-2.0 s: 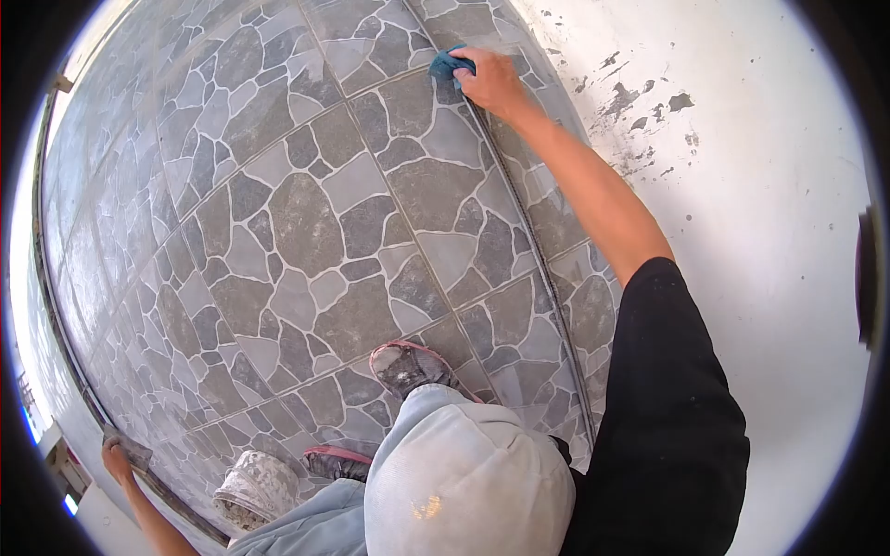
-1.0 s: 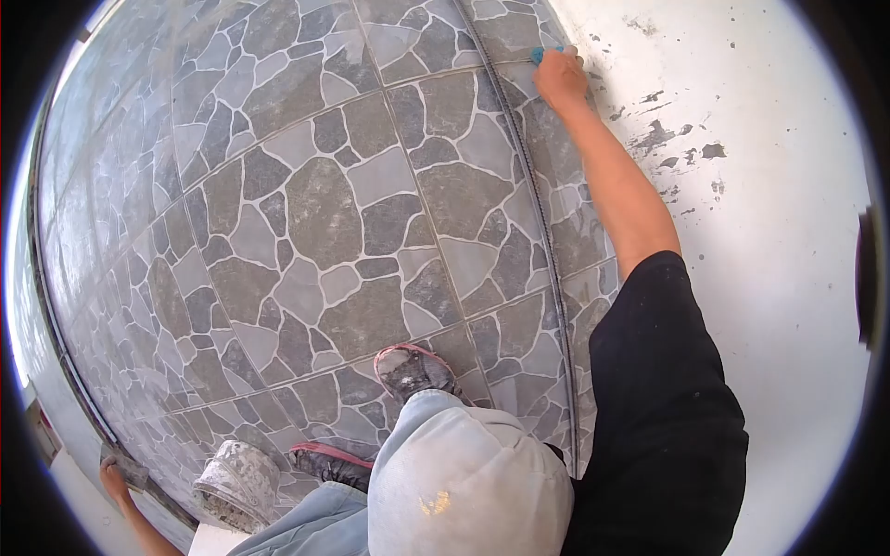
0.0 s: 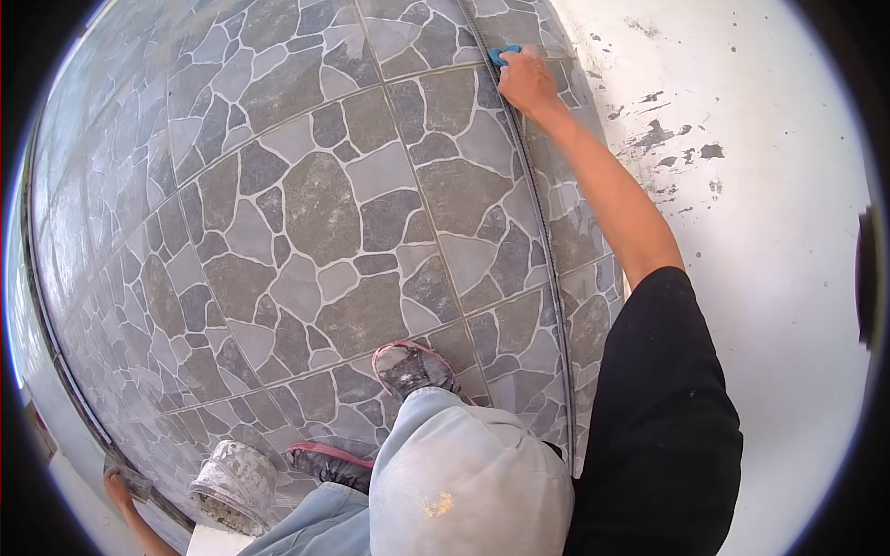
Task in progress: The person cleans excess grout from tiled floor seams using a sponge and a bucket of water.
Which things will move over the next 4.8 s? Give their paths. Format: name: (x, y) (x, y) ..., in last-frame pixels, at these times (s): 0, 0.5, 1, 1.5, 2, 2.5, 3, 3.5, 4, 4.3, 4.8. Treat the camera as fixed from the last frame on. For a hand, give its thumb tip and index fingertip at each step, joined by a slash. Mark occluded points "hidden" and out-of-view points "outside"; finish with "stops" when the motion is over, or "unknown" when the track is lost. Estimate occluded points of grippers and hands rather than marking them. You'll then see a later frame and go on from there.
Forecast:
blue sponge: (501, 57) (547, 74) (573, 86) (587, 131) (572, 84) (608, 188) (590, 74) (631, 300) (588, 186) (609, 240) (584, 224)
flat metal scraper: (128, 480) (126, 480) (120, 446) (118, 452) (123, 452) (123, 439) (117, 404) (120, 428) (106, 412) (109, 422) (114, 459)
left hand: (115, 472)/(115, 465) (110, 472)/(110, 463) (103, 434)/(105, 426) (102, 443)/(105, 438) (105, 442)/(106, 436) (107, 430)/(111, 425) (91, 363)/(95, 362) (81, 335)/(85, 334) (89, 399)/(93, 398) (89, 391)/(93, 391) (100, 452)/(101, 446)
right hand: (523, 61)/(522, 56) (554, 82)/(557, 77) (579, 98)/(581, 95) (594, 139)/(592, 128) (577, 98)/(578, 87) (605, 204)/(606, 179) (574, 86)/(583, 76) (622, 320)/(632, 297) (584, 208)/(578, 189) (606, 255)/(608, 237) (586, 241)/(582, 225)

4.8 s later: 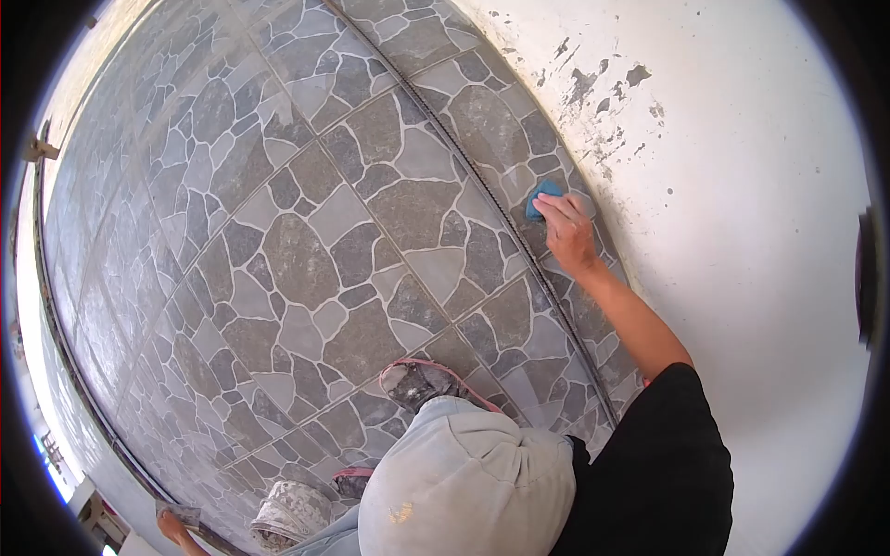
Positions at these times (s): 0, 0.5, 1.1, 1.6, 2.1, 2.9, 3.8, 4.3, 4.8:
blue sponge: (542, 200) (508, 151) (466, 52) (459, 45) (456, 48) (420, 68) (452, 52) (450, 54) (429, 63)
flat metal scraper: (179, 514) (188, 538) (173, 501) (189, 527) (184, 517) (178, 512) (188, 525) (188, 528) (191, 532)
left hand: (164, 510)/(165, 505) (177, 537)/(175, 531) (157, 500)/(157, 492) (176, 527)/(174, 520) (170, 518)/(168, 510) (164, 510)/(163, 502) (177, 528)/(175, 521) stops
right hand: (551, 216)/(539, 202) (510, 159)/(496, 151) (465, 64)/(460, 54) (458, 54)/(456, 48) (450, 61)/(445, 49) (421, 71)/(410, 68) (447, 68)/(438, 65) stops

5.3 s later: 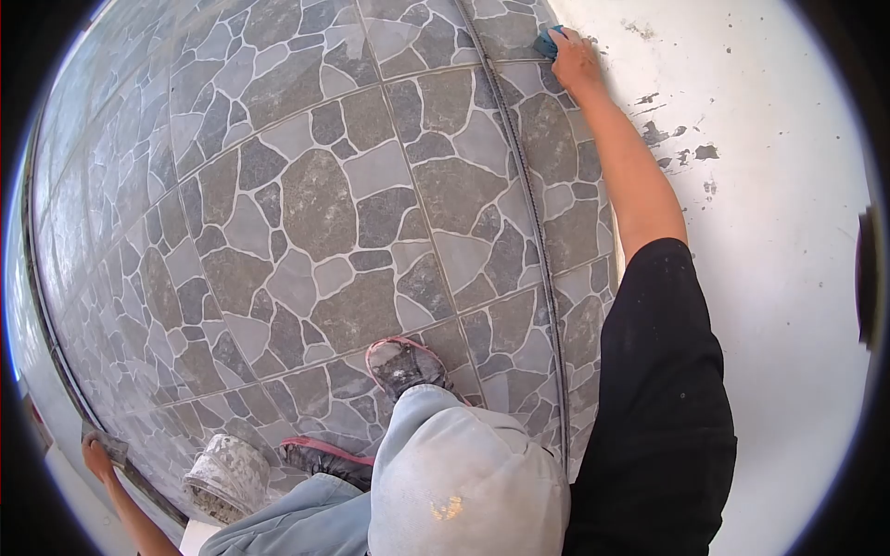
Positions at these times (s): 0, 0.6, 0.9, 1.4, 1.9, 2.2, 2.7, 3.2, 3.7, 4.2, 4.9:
blue sponge: (548, 43) (588, 253) outside (372, 141) (430, 196) (430, 196) (445, 165) (476, 26) (527, 50) (532, 107) (469, 42)
flat metal scraper: (106, 445) (115, 461) (111, 461) (105, 456) (110, 462) (125, 491) (112, 470) (102, 452) (116, 482) (163, 555) outside
long steel rebar rod: (524, 174) (524, 174) (524, 174) (524, 174) (526, 179) (558, 174) outside stops
left hand: (92, 443)/(91, 434) (98, 454)/(99, 449) (96, 458)/(95, 449) (91, 456)/(90, 446) (98, 464)/(97, 454) (111, 493)/(108, 483) (98, 469)/(95, 458) (88, 456)/(85, 445) (101, 481)/(99, 471) (148, 553)/(145, 546) outside
right hand: (547, 51)/(539, 29) (589, 253)/(599, 248) outside (383, 141)/(368, 125) (526, 199)/(538, 172) (576, 180)/(588, 163) (455, 193)/(449, 164) (475, 42)/(476, 27) (534, 58)/(537, 36) (533, 110)/(530, 90) (456, 54)/(458, 32)

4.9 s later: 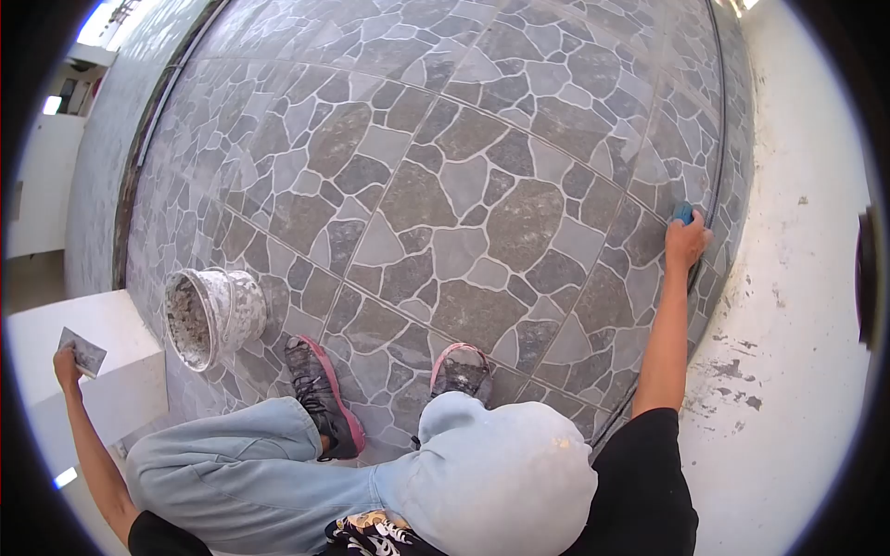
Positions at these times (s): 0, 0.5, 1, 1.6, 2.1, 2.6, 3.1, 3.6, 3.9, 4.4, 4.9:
blue sponge: (683, 214) (338, 188) (233, 312) (254, 310) (201, 286) (167, 261) (211, 155) (200, 184) (175, 173) (218, 189) (207, 184)
flat metal scraper: (83, 353) (113, 336) (156, 303) (161, 284) (129, 287) (127, 285) (121, 271) (119, 354) (126, 356) (148, 363) (153, 371)
grout-stained white bucket: (213, 317) (213, 317) (217, 312) (218, 319) (169, 277) (152, 258) (147, 235) stops
left hand: (69, 343)/(71, 334) (120, 346)/(104, 334) (166, 318)/(157, 302) (168, 312)/(162, 276) (136, 302)/(132, 284) (129, 286)/(129, 280) (124, 262)/(123, 265) (111, 357)/(114, 352) (121, 359)/(126, 354) (144, 366)/(149, 363) (148, 374)/(153, 369)
right hand: (676, 219)/(688, 206) (288, 222)/(259, 167) (208, 328)/(208, 315) (203, 320)/(216, 311) (171, 302)/(171, 294) (145, 279)/(146, 270) (174, 182)/(179, 159) (183, 185)/(175, 183) (167, 176)/(163, 175) (195, 193)/(189, 189) (190, 186)/(184, 190)

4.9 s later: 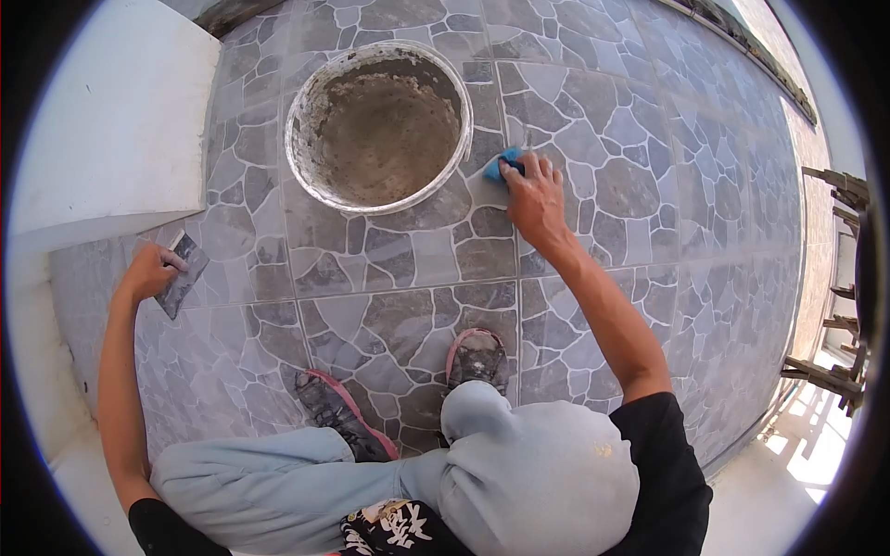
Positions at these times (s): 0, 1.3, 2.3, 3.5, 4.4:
blue sponge: (503, 165) (493, 131) (520, 303) (600, 255) (582, 207)
flat metal scraper: (179, 274) (97, 320) (124, 349) (116, 336) (124, 336)
left hand: (169, 275)/(180, 267) (97, 325)/(98, 308) (123, 350)/(127, 336) (114, 340)/(119, 323) (119, 341)/(126, 326)
right hand: (518, 186)/(503, 165) (509, 147)/(493, 131) (536, 311)/(518, 291) (606, 268)/(608, 247) (582, 225)/(591, 202)

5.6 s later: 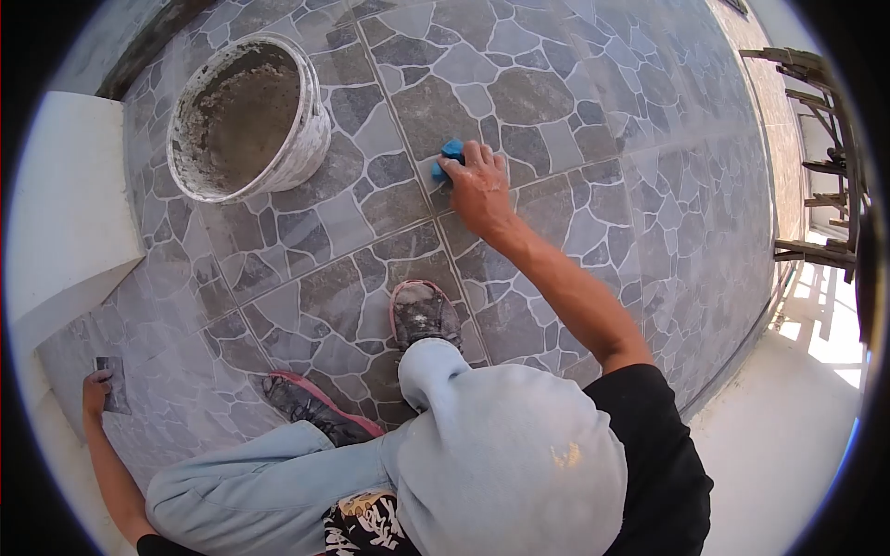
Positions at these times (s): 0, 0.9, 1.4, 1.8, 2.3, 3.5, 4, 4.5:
blue sponge: (446, 160) (453, 149) (488, 123) (488, 122) (522, 132) (461, 127) (487, 200) (482, 210)
flat metal scraper: (113, 385) (111, 365) (317, 263) (440, 132) (425, 135) (175, 339) (167, 356) (184, 356)
left hand: (107, 387)/(109, 371) (105, 368)/(108, 352) (309, 291)/(323, 266) (436, 145)/(444, 137) (424, 148)/(429, 142) (167, 342)/(173, 339) (159, 357)/(164, 352) (175, 355)/(181, 352)
right hand: (459, 178)/(443, 159) (460, 165)/(451, 156) (495, 137)/(494, 111) (494, 137)/(495, 112) (531, 144)/(537, 121) (466, 144)/(457, 133) (493, 220)/(488, 201) (491, 231)/(479, 214)

